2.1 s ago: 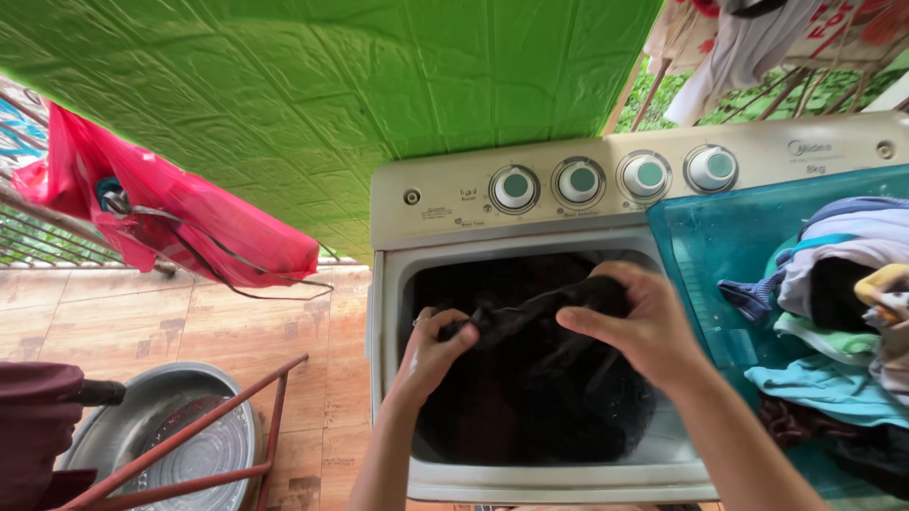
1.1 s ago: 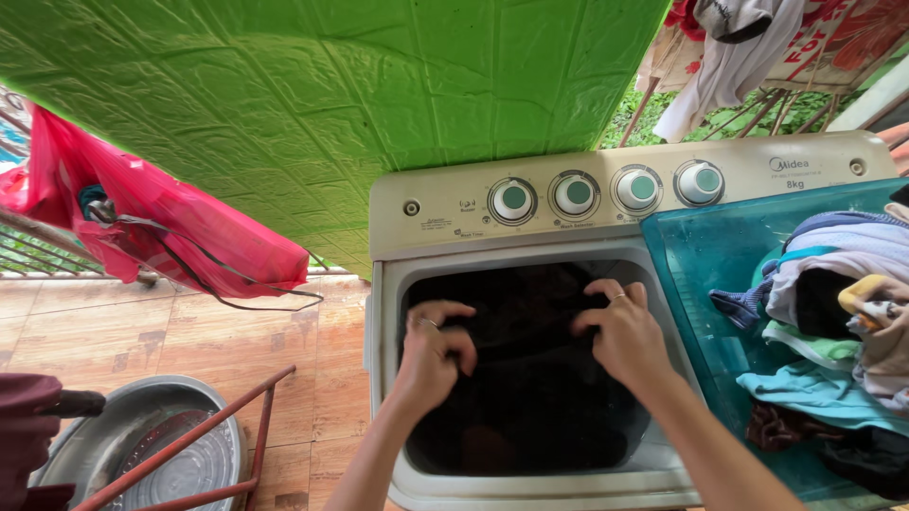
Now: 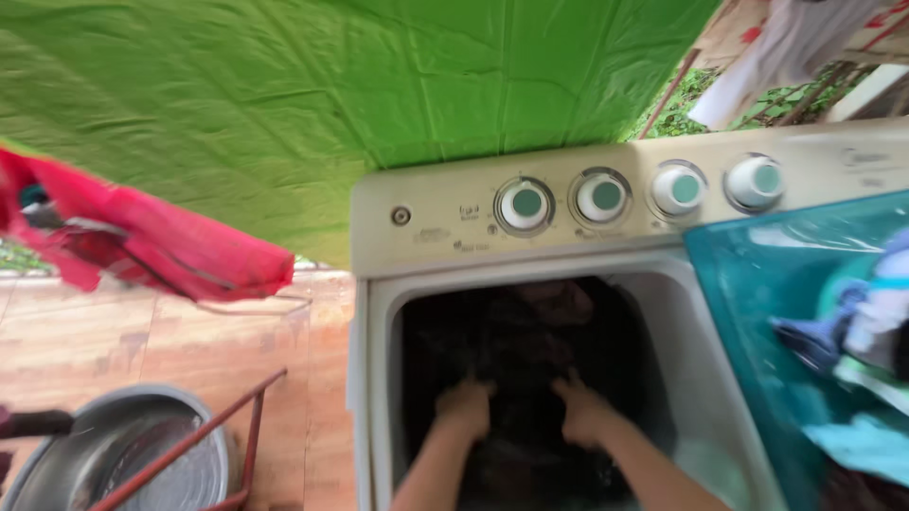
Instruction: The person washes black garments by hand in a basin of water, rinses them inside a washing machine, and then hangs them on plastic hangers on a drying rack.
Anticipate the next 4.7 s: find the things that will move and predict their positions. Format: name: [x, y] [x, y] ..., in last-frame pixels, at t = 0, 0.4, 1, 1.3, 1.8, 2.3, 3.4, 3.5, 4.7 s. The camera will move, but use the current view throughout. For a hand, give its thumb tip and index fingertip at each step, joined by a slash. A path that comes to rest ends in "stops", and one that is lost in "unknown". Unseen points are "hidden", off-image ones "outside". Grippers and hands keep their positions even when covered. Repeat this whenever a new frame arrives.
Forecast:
black shirt: [523, 395] [597, 319] [535, 401] [532, 397] [538, 382] outside [741, 224] [714, 286] [529, 385]
left hand: [474, 415]/[492, 391] [426, 332]/[479, 263] [485, 414]/[507, 361] [478, 426]/[494, 381] [483, 398]/[497, 351] unknown
right hand: [574, 431]/[556, 382] [748, 350]/[702, 232] [597, 427]/[574, 357] [572, 443]/[563, 395] [594, 402]/[573, 346] outside outside outside [585, 356]/[545, 361]

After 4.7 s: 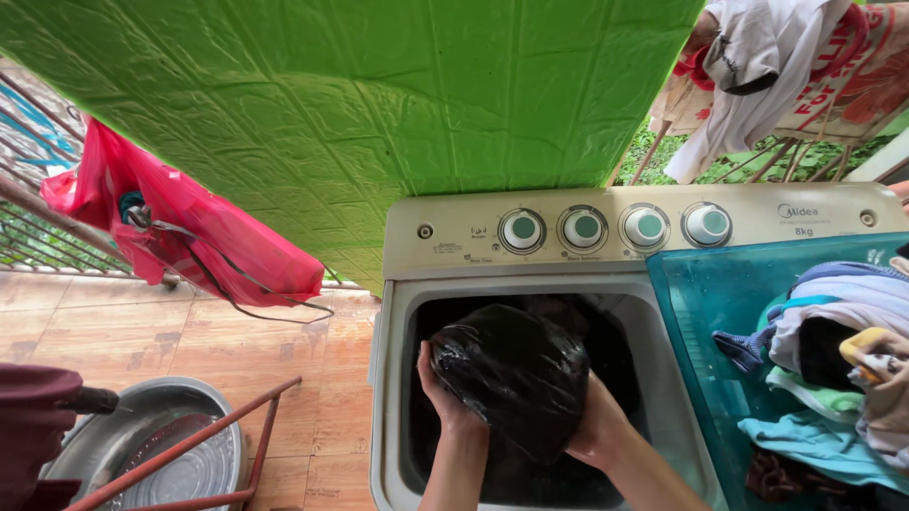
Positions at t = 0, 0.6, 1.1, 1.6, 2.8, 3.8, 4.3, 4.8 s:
black shirt: [511, 372] [528, 382] [514, 377] [514, 398] [538, 403] [506, 403] [497, 434] [484, 419]
left hand: [419, 343]/[460, 326] [452, 322]/[502, 337] [516, 298]/[536, 333] [561, 371]/[548, 363] [438, 351]/[516, 354] [561, 334]/[550, 372] [546, 387]/[531, 394] [541, 399]/[535, 399]
right hand: [556, 354]/[525, 355] [586, 350]/[585, 356] [517, 448]/[563, 445] [473, 505]/[453, 483] [604, 376]/[599, 383] outside/[493, 505] [454, 481]/[461, 477] [455, 479]/[457, 471]

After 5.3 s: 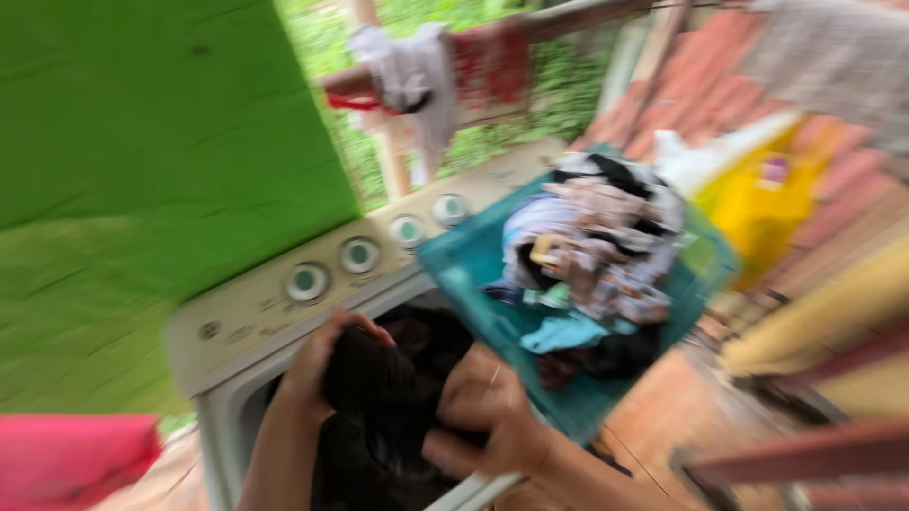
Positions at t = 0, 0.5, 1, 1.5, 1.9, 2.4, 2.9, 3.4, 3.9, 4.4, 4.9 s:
black shirt: [386, 397] [564, 416] outside outside hidden hidden hidden hidden hidden hidden hidden
left hand: [360, 315]/[380, 341] [506, 433]/[481, 357] outside unknown
right hand: [432, 463]/[458, 446] [682, 423]/[622, 390] outside outside unknown

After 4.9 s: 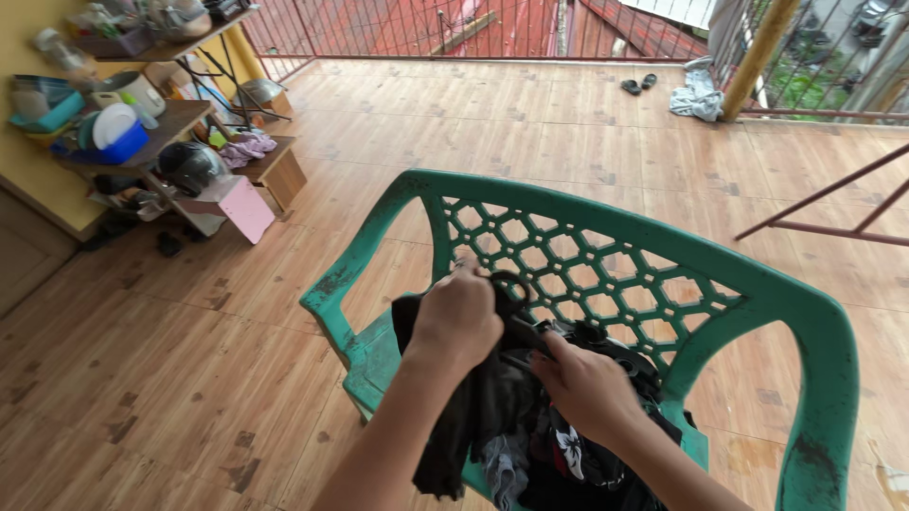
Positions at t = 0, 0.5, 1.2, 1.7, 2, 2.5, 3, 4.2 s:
black shirt: [476, 390] [475, 356] [462, 333] [498, 319] [549, 310] outside hidden outside
black plastic hanger: [511, 315] [541, 271] [492, 235] [533, 199] [628, 185] hidden hidden hidden
left hand: [482, 310]/[474, 294] [476, 281]/[470, 229] [400, 246]/[390, 245] [435, 229]/[425, 229] [504, 185]/[495, 182] outside outside unknown
right hand: [536, 362]/[548, 351] [554, 302]/[551, 297] [616, 315]/[627, 280] [673, 275]/[666, 264] [742, 298]/[759, 290] unknown

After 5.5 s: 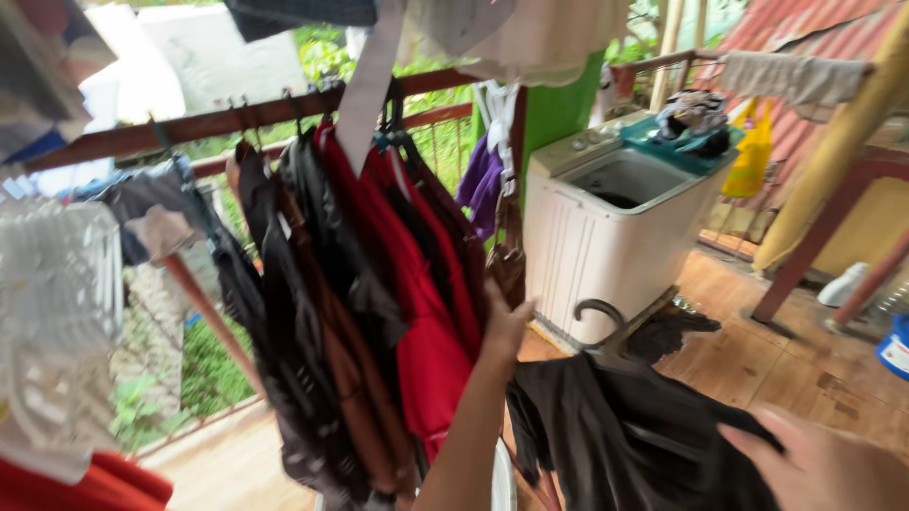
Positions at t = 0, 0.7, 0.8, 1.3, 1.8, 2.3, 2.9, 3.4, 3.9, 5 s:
black shirt: [632, 440] [480, 253] [444, 205] [444, 205] hidden hidden hidden hidden hidden hidden
black plastic hanger: [596, 348] [431, 119] [403, 113] hidden hidden hidden hidden hidden hidden hidden
bunch of dark red hangers: outside outside outside outside outside outside outside outside [100, 486] hidden
left hand: [538, 289]/[487, 261] [503, 318]/[468, 306] [509, 319]/[478, 307] [418, 388]/[410, 366] outside outside outside outside [164, 497]/[66, 457] unknown
right hand: [738, 437]/[756, 417] [462, 174]/[482, 171] [441, 189]/[457, 174] [389, 341]/[391, 302] outside/[40, 462] outside outside outside [76, 502]/[102, 424] unknown

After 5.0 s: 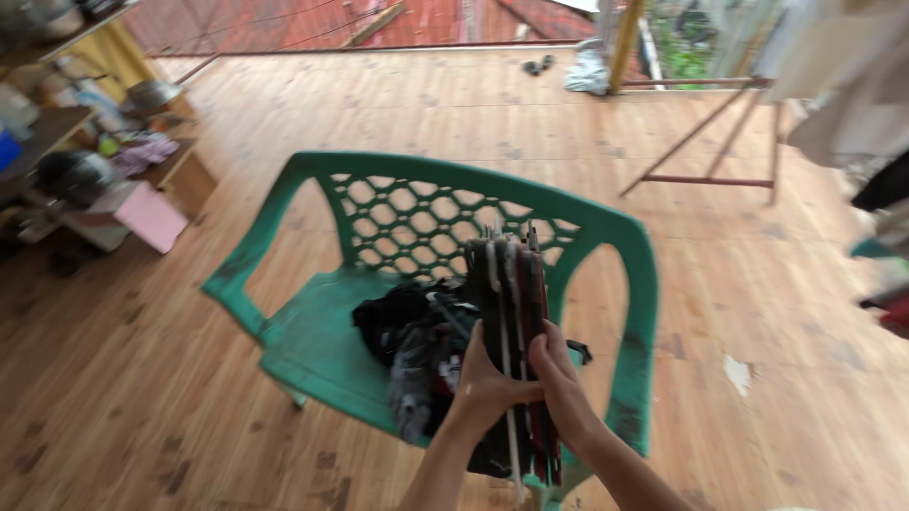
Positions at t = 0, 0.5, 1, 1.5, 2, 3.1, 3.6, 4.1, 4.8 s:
bunch of black and white hangers: [497, 355] [352, 315] [337, 256] [306, 219] [285, 202] [261, 228] [250, 219] [241, 202] [221, 229]
bunch of dark red hangers: [535, 355] [377, 308] [375, 261] [349, 214] [337, 192] [315, 163] [331, 164] [339, 190] [400, 98]
small white cloth: hidden hidden [380, 255] [350, 230] [350, 223] [336, 224] [341, 238] [354, 251] [394, 177]
left hand: [552, 386]/[518, 322] [408, 341]/[379, 305] [374, 277]/[368, 269] [351, 244]/[342, 234] [330, 222]/[317, 214] [307, 255]/[300, 244] [297, 259]/[297, 239] [286, 246]/[293, 223] [260, 262]/[252, 246]
right hand: [540, 331]/[525, 312] [401, 318]/[406, 314] [394, 267]/[387, 270] [361, 234]/[370, 234] [362, 219]/[367, 223] [354, 208]/[363, 198] [368, 189]/[370, 195] [361, 213]/[370, 216] [414, 114]/[434, 114]

